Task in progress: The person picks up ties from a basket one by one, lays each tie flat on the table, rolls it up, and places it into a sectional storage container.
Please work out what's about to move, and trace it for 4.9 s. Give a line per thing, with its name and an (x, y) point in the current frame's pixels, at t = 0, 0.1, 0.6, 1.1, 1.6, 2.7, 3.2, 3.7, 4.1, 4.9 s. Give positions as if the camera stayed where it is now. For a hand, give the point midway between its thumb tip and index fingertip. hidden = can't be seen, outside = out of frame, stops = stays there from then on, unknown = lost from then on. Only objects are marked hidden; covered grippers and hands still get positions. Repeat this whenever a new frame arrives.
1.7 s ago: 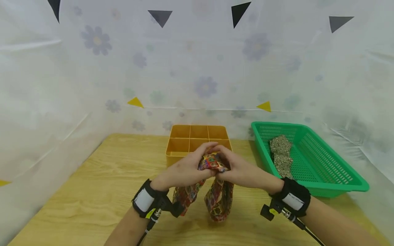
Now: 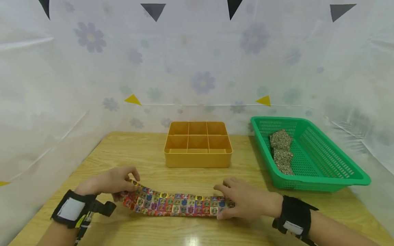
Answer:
colorful patterned necktie: (179, 205) (180, 204) (197, 199) (208, 185) (220, 189) (232, 203) (226, 211) stops
left hand: (142, 185) (154, 176) (201, 153) (192, 164) (150, 200) (110, 204) stops
right hand: (217, 201) (211, 193) (193, 166) (218, 162) (253, 157) (337, 184) (336, 209) (334, 212) (316, 203) (243, 192)

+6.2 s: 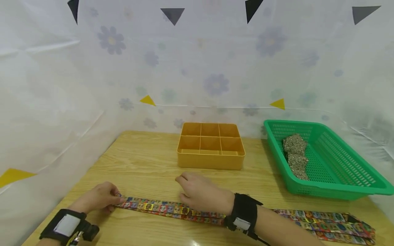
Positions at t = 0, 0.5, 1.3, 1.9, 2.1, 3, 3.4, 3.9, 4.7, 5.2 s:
colorful patterned necktie: (215, 218) (269, 216) (247, 217) (247, 216) (247, 216) (249, 216) (250, 216) (251, 216) (254, 217) (256, 217)
left hand: (123, 202) (123, 202) (123, 200) (123, 198) (124, 196) (131, 203) (133, 203) (136, 201) (144, 203) (145, 206)
right hand: (179, 188) (156, 191) (130, 203) (122, 195) (121, 195) (129, 196) (135, 195) (137, 194) (139, 193) (145, 195)

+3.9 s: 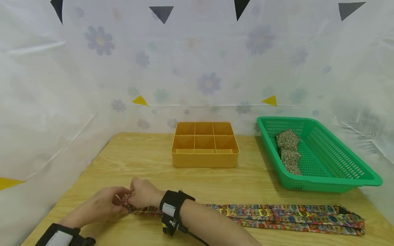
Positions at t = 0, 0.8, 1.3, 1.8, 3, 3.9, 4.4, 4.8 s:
colorful patterned necktie: (246, 213) (250, 214) (251, 213) (251, 213) (254, 213) (256, 214) (258, 214) (260, 214)
left hand: (131, 203) (139, 205) (140, 208) (141, 205) (150, 204) (155, 202) (160, 202) (161, 206)
right hand: (132, 197) (134, 196) (140, 198) (143, 199) (145, 197) (150, 205) (153, 206) (154, 203)

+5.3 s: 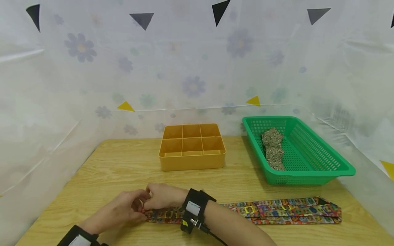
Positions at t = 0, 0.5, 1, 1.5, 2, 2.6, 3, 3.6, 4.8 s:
colorful patterned necktie: (247, 211) (248, 211) (249, 211) (251, 211) (252, 210) (255, 211) (256, 210) (256, 210) (259, 210)
left hand: (152, 209) (156, 205) (159, 207) (159, 211) (159, 213) (159, 211) (164, 209) (170, 212) (175, 211)
right hand: (146, 204) (148, 208) (150, 210) (152, 204) (153, 206) (156, 205) (156, 211) (159, 207) (166, 211)

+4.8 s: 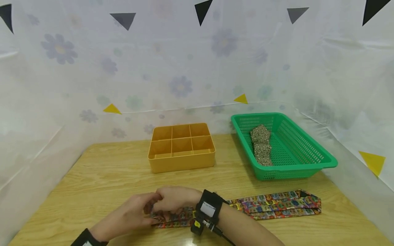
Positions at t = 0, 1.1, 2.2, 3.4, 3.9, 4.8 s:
colorful patterned necktie: (243, 206) (243, 206) (245, 206) (247, 206) (248, 207) (256, 206)
left hand: (162, 211) (166, 212) (173, 207) (174, 217) (173, 216) (182, 211)
right hand: (154, 212) (157, 210) (161, 210) (167, 211) (168, 206) (173, 210)

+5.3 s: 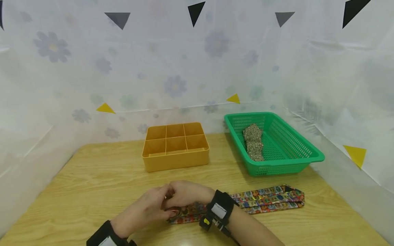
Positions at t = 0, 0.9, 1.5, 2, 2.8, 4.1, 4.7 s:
right hand: (167, 208) (169, 204) (169, 201) (167, 202) (168, 203) (170, 199) (172, 200)

